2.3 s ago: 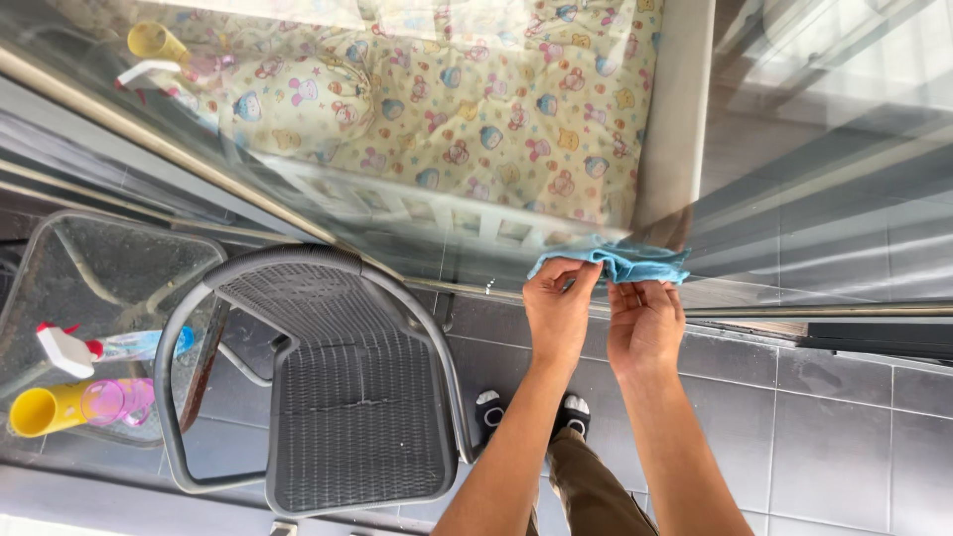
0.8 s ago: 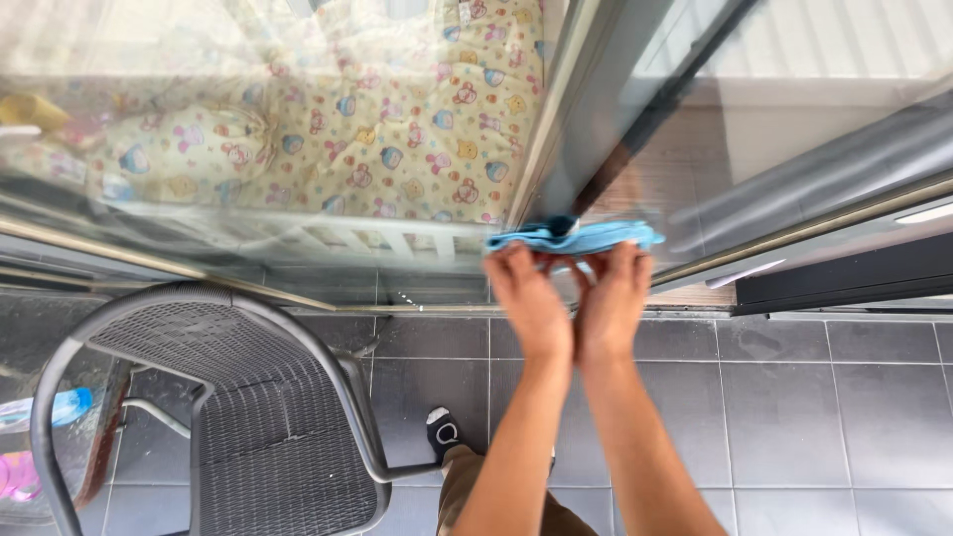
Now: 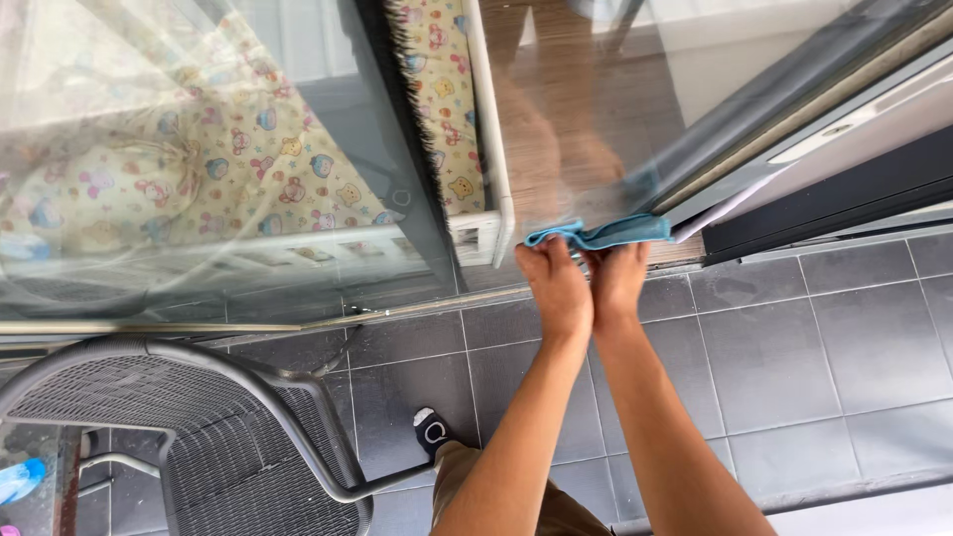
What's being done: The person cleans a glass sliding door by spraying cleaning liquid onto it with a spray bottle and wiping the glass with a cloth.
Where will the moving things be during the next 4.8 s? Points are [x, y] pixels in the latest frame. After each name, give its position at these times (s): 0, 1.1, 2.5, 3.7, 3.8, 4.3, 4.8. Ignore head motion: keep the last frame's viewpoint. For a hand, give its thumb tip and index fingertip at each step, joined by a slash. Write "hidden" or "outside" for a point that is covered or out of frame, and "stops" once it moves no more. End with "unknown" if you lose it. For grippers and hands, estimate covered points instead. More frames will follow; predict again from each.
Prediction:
blue cleaning cloth: [596, 235] [671, 261] [608, 286] [530, 271] [509, 271] [557, 264] [508, 280]
left hand: [557, 235]/[553, 244] [663, 266]/[664, 268] [599, 285]/[600, 286] [520, 279]/[524, 270] [502, 283]/[503, 272] [544, 268]/[552, 267] [500, 286]/[504, 279]
right hand: [632, 228]/[618, 217] [677, 262]/[671, 265] [608, 283]/[598, 277] [526, 269]/[506, 271] [507, 274]/[491, 275] [555, 264]/[537, 264] [507, 280]/[491, 280]

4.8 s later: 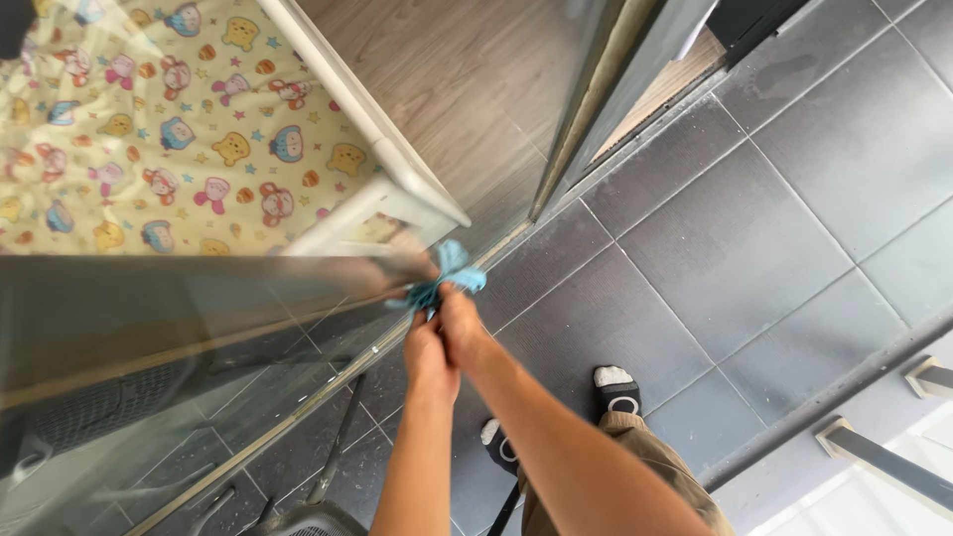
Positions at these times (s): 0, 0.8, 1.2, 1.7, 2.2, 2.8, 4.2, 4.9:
blue cleaning cloth: [444, 283] [456, 252] [433, 274] [375, 384] outside [329, 443] [309, 395] [373, 357]
left hand: [434, 307]/[436, 288] [451, 278]/[449, 261] [432, 312]/[422, 284] [346, 455]/[323, 398] outside [244, 501]/[252, 490] [292, 418]/[288, 405] [361, 377]/[348, 369]
right hand: [445, 280]/[425, 292] [457, 254]/[438, 262] [436, 274]/[412, 288] [400, 356]/[367, 361] outside [361, 391]/[348, 377] [320, 390]/[315, 385] [378, 342]/[363, 344]

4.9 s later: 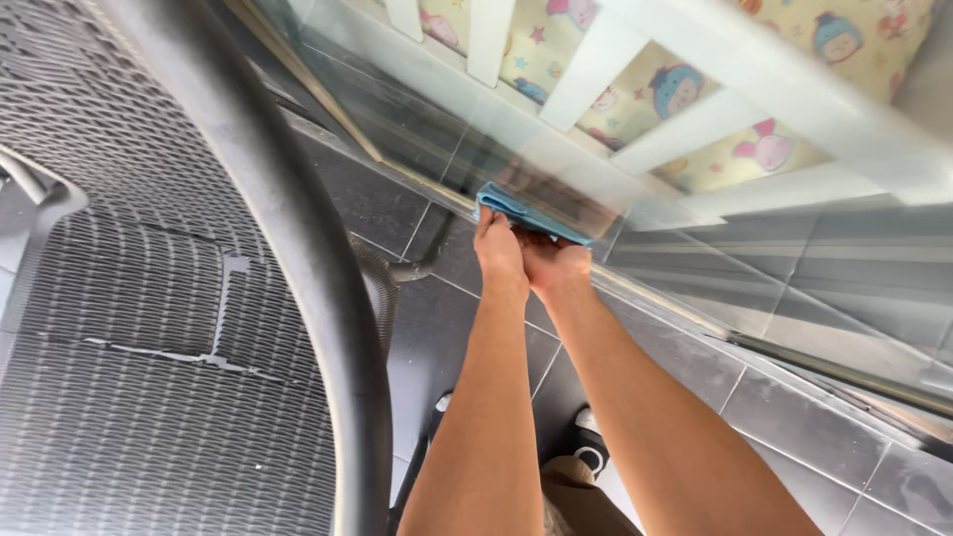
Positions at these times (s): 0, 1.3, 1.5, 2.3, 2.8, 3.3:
blue cleaning cloth: [532, 217] [746, 244] [716, 224] outside [776, 210] hidden
left hand: [498, 212]/[493, 188] [679, 221]/[707, 202] [630, 180]/[674, 171] [917, 185]/[856, 156] [645, 143]/[667, 159] unknown
right hand: [562, 218]/[542, 197] [804, 260]/[762, 227] [770, 231]/[726, 207] outside [846, 233]/[785, 203] unknown

